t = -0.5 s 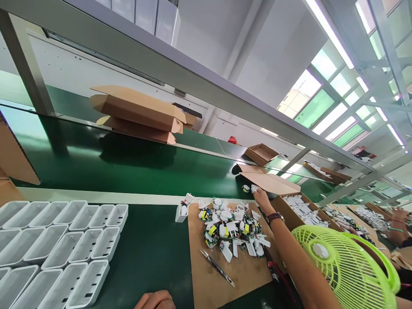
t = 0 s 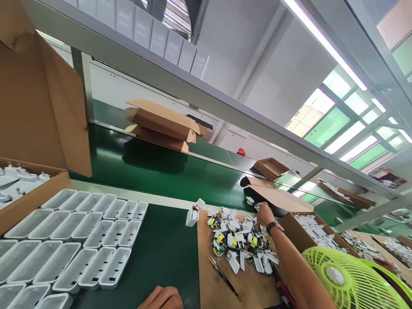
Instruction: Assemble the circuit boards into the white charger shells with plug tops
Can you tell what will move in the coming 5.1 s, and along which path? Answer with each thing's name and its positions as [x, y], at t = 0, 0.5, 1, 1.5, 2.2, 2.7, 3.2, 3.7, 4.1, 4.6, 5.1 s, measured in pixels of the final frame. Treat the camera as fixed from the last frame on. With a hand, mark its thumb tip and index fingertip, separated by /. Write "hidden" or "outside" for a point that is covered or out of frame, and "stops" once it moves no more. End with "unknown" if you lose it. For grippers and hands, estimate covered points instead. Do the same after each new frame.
circuit board with plug top: [253, 203] [227, 203] [171, 267] [175, 257] [184, 292] [188, 261] [181, 266] [183, 262] [178, 275] [174, 273] [174, 272]
white charger shell: [54, 302] [54, 302] [54, 302] outside [156, 266] [156, 272] [160, 270] [160, 272] [156, 271] stops
right hand: [249, 203]/[252, 199] [236, 202]/[234, 200] [188, 286]/[176, 265] [176, 268]/[168, 254] [177, 290]/[179, 258] [191, 252]/[183, 242] [185, 269]/[183, 242] [189, 268]/[184, 245] [187, 283]/[180, 264] [186, 281]/[178, 259] [184, 282]/[179, 257]

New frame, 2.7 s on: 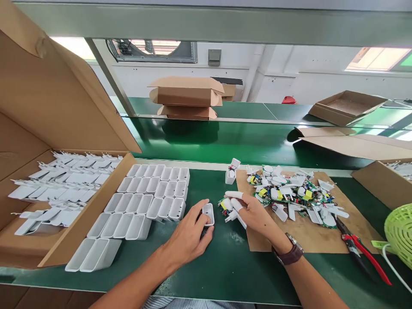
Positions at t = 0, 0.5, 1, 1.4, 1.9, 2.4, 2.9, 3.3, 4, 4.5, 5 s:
circuit board with plug top: [229, 208] [225, 211] [225, 208] [219, 215] [216, 214] [216, 213] [216, 213] [215, 213] [209, 217] [210, 218] [207, 215]
left hand: [208, 224]/[208, 225] [206, 227]/[206, 227] [210, 229]/[207, 203] [205, 219]/[205, 197] [201, 218]/[206, 198] [203, 219]/[207, 198] [202, 219]/[207, 198] [203, 220]/[207, 198] [207, 219]/[205, 198] [213, 229]/[194, 193] [203, 218]/[199, 198]
right hand: [231, 202]/[223, 195] [228, 213]/[224, 195] [231, 213]/[224, 196] [229, 222]/[217, 207] [229, 220]/[215, 203] [227, 221]/[216, 203] [227, 221]/[215, 203] [228, 221]/[215, 204] [223, 221]/[211, 210] [223, 221]/[211, 214] [217, 221]/[209, 211]

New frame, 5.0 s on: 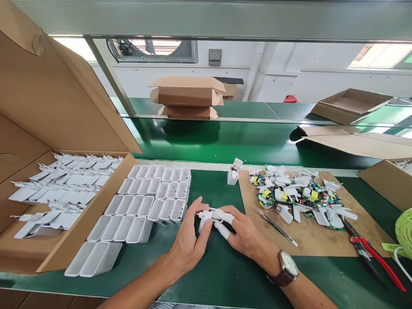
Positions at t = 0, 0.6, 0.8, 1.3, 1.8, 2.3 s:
circuit board with plug top: [210, 217] [217, 206] [218, 210] [218, 212] [220, 211] [221, 205]
white charger shell: [207, 221] [214, 217] [218, 220] [218, 220] [218, 221] [216, 214]
left hand: [206, 220]/[201, 200] [219, 235]/[204, 200] [214, 228]/[209, 204] [214, 229]/[209, 204] [212, 231]/[207, 203] [212, 224]/[210, 204]
right hand: [220, 223]/[212, 213] [222, 216]/[216, 210] [223, 212]/[212, 212] [222, 212]/[211, 215] [220, 217]/[212, 213] [220, 216]/[217, 206]

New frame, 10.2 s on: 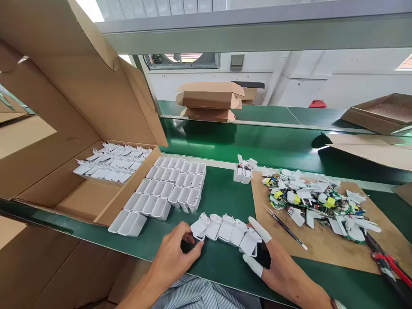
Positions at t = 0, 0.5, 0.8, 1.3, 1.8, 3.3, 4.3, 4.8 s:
row of white chargers with plug tops: [225, 232] [230, 236] [230, 236] [226, 232] [229, 234] [232, 239] [242, 150] [224, 141]
left hand: [198, 241]/[192, 242] [220, 251]/[221, 202] [223, 260]/[227, 209] [221, 228]/[216, 204] [227, 242]/[221, 206] [208, 259]/[203, 208] [216, 160]/[212, 150] [214, 142]/[211, 141]
right hand: [252, 252]/[251, 217] [245, 247]/[239, 212] [242, 244]/[238, 220] [237, 234]/[233, 222] [235, 243]/[241, 205] [257, 270]/[264, 218] [258, 170]/[266, 146] [231, 139]/[233, 139]

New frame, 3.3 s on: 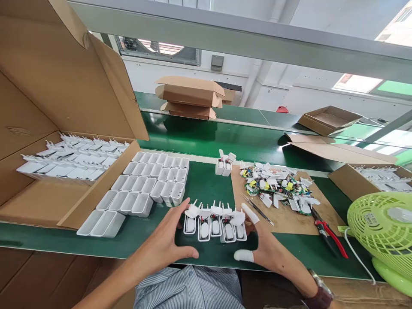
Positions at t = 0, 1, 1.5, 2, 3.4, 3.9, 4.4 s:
row of white chargers with plug tops: [215, 223] [224, 143] [207, 136] [203, 133] [166, 129] stops
white charger shell: [107, 224] [107, 224] [107, 224] [107, 224] [109, 225] [160, 222] [180, 213]
white charger shell: [90, 222] [90, 222] [90, 222] [90, 222] [96, 221] [150, 217] [151, 209]
left hand: [194, 244]/[188, 199] [201, 151]/[197, 142] [197, 136]/[194, 136] [195, 126]/[192, 125] [102, 237]/[107, 232] [155, 234]/[153, 239] [171, 222]/[175, 224]
right hand: [236, 246]/[242, 202] [238, 161]/[244, 140] [213, 135]/[215, 134] [214, 128]/[215, 125] unknown

